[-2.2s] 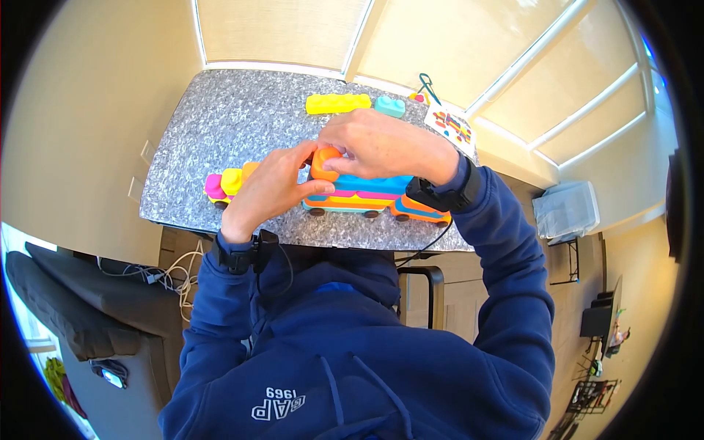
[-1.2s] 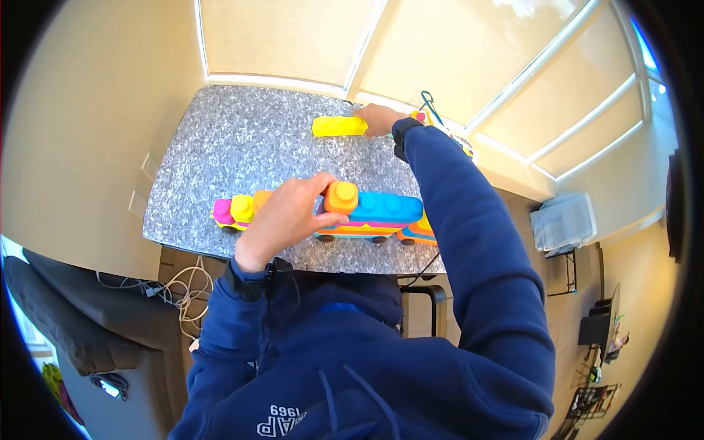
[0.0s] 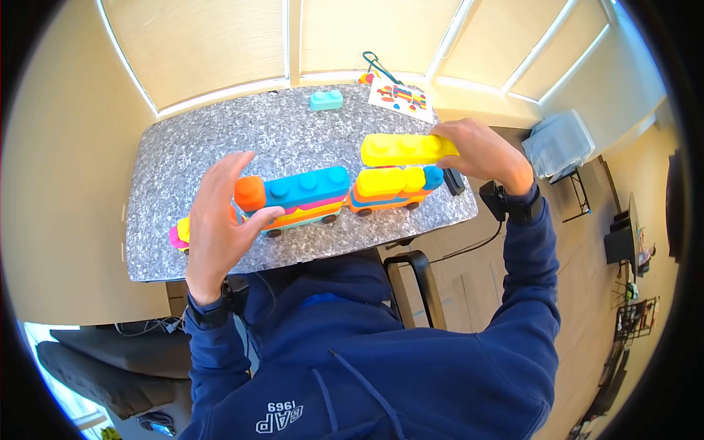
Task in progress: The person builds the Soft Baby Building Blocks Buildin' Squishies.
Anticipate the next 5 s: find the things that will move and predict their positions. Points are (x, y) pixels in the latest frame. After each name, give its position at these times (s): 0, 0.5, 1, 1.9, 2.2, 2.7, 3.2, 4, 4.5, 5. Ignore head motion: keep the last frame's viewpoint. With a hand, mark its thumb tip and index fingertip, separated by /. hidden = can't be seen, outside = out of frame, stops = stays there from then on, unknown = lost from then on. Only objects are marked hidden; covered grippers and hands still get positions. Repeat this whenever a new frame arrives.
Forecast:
long yellow block: (407, 148) (409, 170) (413, 170) (413, 173) (414, 172) (415, 169) (413, 169) (415, 179) (416, 181) (420, 186)
light blue two-stud block: (326, 100) (326, 100) (326, 100) (326, 100) (326, 100) (330, 101) (330, 97) (425, 159) (420, 164) (417, 166)
left hand: (274, 206)/(252, 154) (374, 181)/(373, 145) (375, 181)/(373, 163) (383, 134)/(379, 104) (354, 63)/(345, 50) (316, 96)/(317, 93) (318, 91)/(318, 88) (416, 154)/(418, 140) (412, 166)/(413, 151) (410, 170)/(406, 154)
right hand: (442, 157)/(434, 135) (439, 181)/(431, 156) (438, 183)/(426, 155) (429, 181)/(424, 153) (427, 180)/(424, 158) (426, 181)/(424, 157) (424, 181)/(422, 159) (423, 180)/(422, 158) (422, 180)/(422, 157) (437, 166)/(427, 142)

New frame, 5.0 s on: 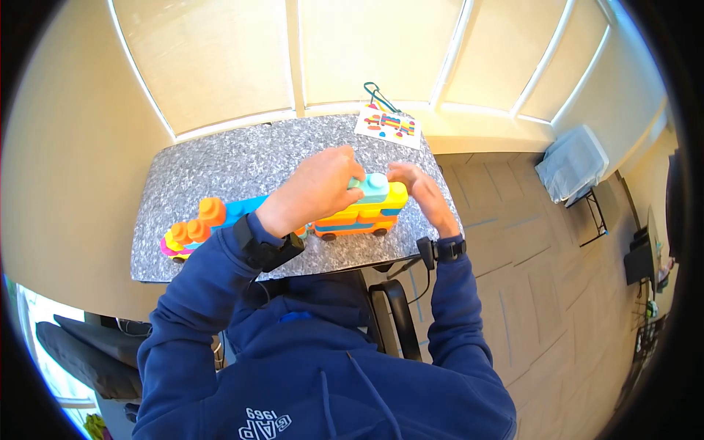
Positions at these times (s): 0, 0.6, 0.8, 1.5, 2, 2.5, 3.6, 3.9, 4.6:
long yellow block: (365, 206) (365, 206) (365, 206) (365, 206) (365, 206) (365, 206) (355, 202) (347, 183) (334, 144)
light blue two-stud block: (368, 188) (368, 189) (369, 189) (367, 189) (369, 188) (369, 188) (363, 183) (355, 164) (340, 126)
small pink block: hidden hidden hidden (397, 159) (401, 183) (397, 187) (398, 182) (389, 165) (371, 129)
small orange block: (212, 211) (212, 211) (212, 211) (212, 211) (212, 211) (212, 211) (215, 206) (214, 185) (216, 141)
multicolored block train: (251, 212) (251, 212) (251, 212) (251, 212) (251, 212) (251, 212) (258, 225) (254, 204) (252, 162)
left hand: (359, 192)/(357, 177) (356, 193)/(359, 178) (355, 193)/(359, 178) (355, 194)/(358, 178) (354, 193)/(359, 177) (354, 193)/(358, 176) (192, 249)/(180, 224) (190, 232)/(178, 210) (194, 191)/(183, 172)
right hand: (396, 188)/(391, 165) (376, 192)/(374, 182) (370, 189)/(365, 180) (400, 165)/(394, 145) (416, 191)/(394, 166) (399, 195)/(386, 172) (371, 219)/(377, 196) (365, 199)/(374, 179) (350, 164)/(361, 146)

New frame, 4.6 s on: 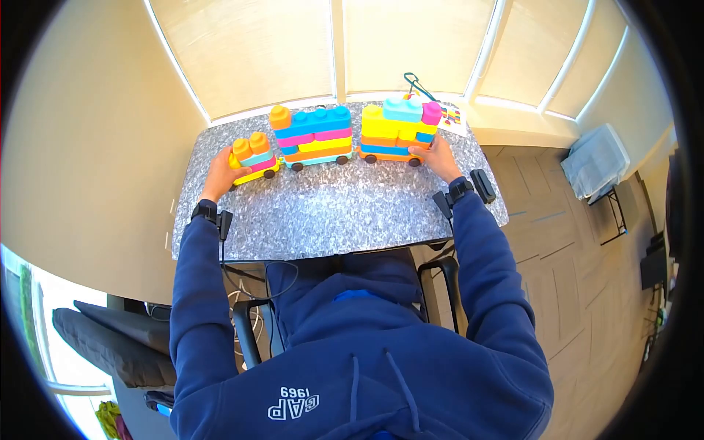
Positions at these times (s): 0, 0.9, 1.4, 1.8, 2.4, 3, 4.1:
left hand: (249, 167)/(238, 148) (295, 198)/(287, 215) (299, 208)/(290, 230) (301, 210)/(291, 232) (299, 208)/(291, 232) (307, 214)/(296, 232) (307, 215)/(295, 231)
right hand: (409, 146)/(418, 130) (401, 151)/(404, 176) (358, 190)/(374, 211) (359, 190)/(371, 212) (360, 189)/(368, 212) (357, 190)/(368, 212) (382, 199)/(398, 210)

